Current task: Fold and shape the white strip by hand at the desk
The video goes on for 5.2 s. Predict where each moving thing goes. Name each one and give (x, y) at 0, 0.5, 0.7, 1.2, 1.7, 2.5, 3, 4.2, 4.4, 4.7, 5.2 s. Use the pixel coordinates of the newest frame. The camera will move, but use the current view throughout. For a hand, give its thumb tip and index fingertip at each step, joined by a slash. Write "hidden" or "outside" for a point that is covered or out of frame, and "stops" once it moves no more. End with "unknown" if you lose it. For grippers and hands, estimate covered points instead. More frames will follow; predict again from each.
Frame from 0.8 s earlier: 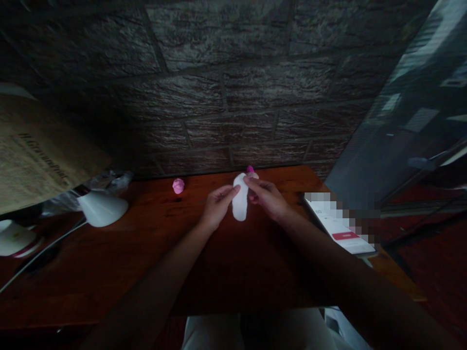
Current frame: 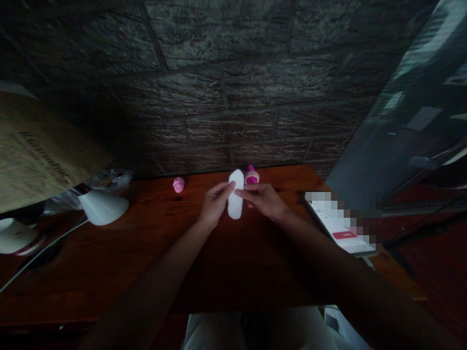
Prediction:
white oblong strip: (236, 193) (234, 192) (235, 191) (235, 190) (231, 186) (228, 183) (230, 181) (233, 178) (233, 181) (235, 182) (236, 183)
left hand: (236, 184)/(237, 185) (235, 183)/(236, 187) (237, 184)/(241, 191) (237, 185)/(243, 192) (235, 183)/(241, 186) (240, 187)/(241, 188) (239, 187)/(242, 188) (237, 184)/(235, 197) (235, 183)/(235, 200) (238, 184)/(236, 203) (241, 188)/(240, 202)
right hand: (234, 193)/(235, 198) (234, 193)/(237, 203) (234, 192)/(237, 200) (232, 197)/(236, 205) (229, 202)/(234, 209) (228, 205)/(227, 209) (230, 201)/(229, 205) (233, 187)/(232, 205) (234, 186)/(234, 204) (236, 180)/(241, 203) (239, 181)/(244, 203)

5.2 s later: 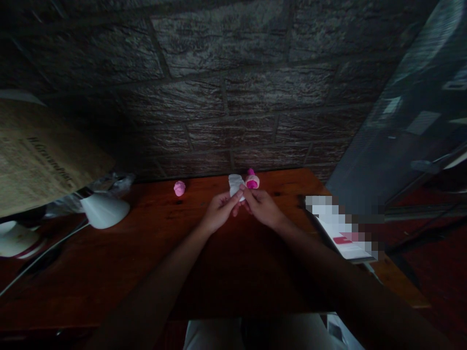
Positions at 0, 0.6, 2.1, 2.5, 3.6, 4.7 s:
white oblong strip: (236, 188) (238, 191) (240, 209) (238, 209) (238, 209) (226, 198)
left hand: (241, 192)/(240, 206) (236, 188)/(238, 200) (244, 193)/(246, 192) (242, 193)/(246, 192) (242, 192)/(244, 192) (224, 178)/(225, 180)
right hand: (239, 186)/(244, 207) (236, 190)/(241, 211) (245, 185)/(240, 183) (244, 187)/(237, 184) (245, 184)/(240, 186) (226, 215)/(227, 215)

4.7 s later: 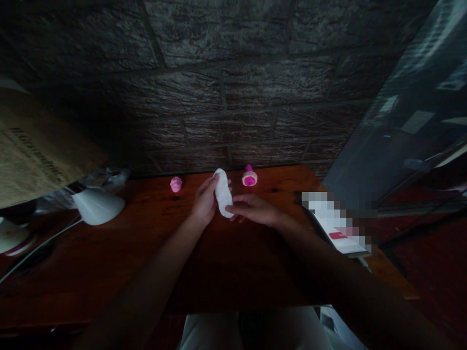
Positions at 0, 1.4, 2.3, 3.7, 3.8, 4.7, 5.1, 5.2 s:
white oblong strip: (223, 193) (227, 191) (229, 190) (232, 196) (232, 196) (230, 199) stops
left hand: (221, 173)/(222, 176) (230, 179)/(234, 183) (224, 175)/(234, 178) (233, 183)/(235, 187) (233, 183)/(235, 187) (233, 183)/(236, 184) stops
right hand: (224, 211)/(225, 211) (226, 200)/(229, 209) (230, 192)/(233, 201) (233, 185)/(236, 197) (234, 185)/(235, 197) (229, 193)/(229, 198) stops

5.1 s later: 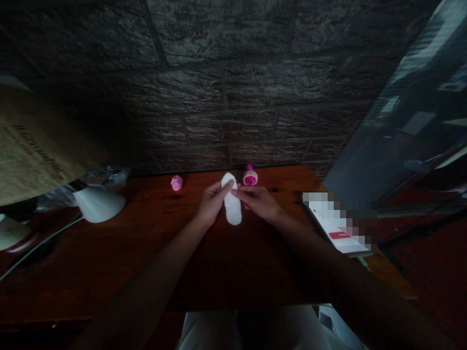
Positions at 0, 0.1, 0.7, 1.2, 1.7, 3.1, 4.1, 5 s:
left hand: (234, 181)/(236, 181) (233, 181)/(236, 180) (231, 178)/(235, 180) (231, 178)/(234, 179) (232, 179)/(234, 179) (238, 185)/(239, 188) (239, 188)/(239, 190) (235, 183)/(235, 183)

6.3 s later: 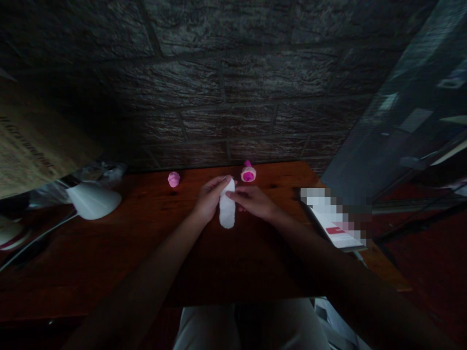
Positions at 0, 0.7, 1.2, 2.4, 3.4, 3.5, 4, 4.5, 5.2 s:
left hand: (231, 178)/(232, 179) (231, 177)/(232, 179) (231, 178)/(231, 181) (233, 178)/(237, 182) (237, 186)/(237, 186) stops

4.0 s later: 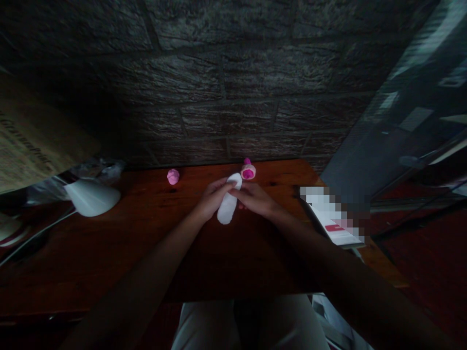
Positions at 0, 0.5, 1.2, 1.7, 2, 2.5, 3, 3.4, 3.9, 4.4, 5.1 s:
white oblong strip: (229, 199) (229, 199) (229, 199) (228, 199) (226, 197) (225, 198) (225, 198) (225, 198) (228, 189) (238, 181) (241, 182)
left hand: (237, 183)/(239, 184) (237, 186)/(239, 184) (237, 186)/(239, 185) (235, 182)/(237, 181) (231, 177)/(236, 178) (231, 180)/(236, 176) (229, 180)/(234, 173) (232, 176)/(234, 175) (229, 172)/(234, 177) (238, 182)/(243, 188) (245, 189)/(248, 192)
right hand: (227, 191)/(229, 197) (227, 192)/(227, 197) (227, 193)/(227, 198) (226, 193)/(226, 197) (226, 192)/(229, 198) (225, 192)/(227, 197) (226, 192)/(226, 197) (226, 191)/(227, 197) (230, 182)/(231, 190) (237, 174)/(238, 182) (241, 169)/(242, 179)

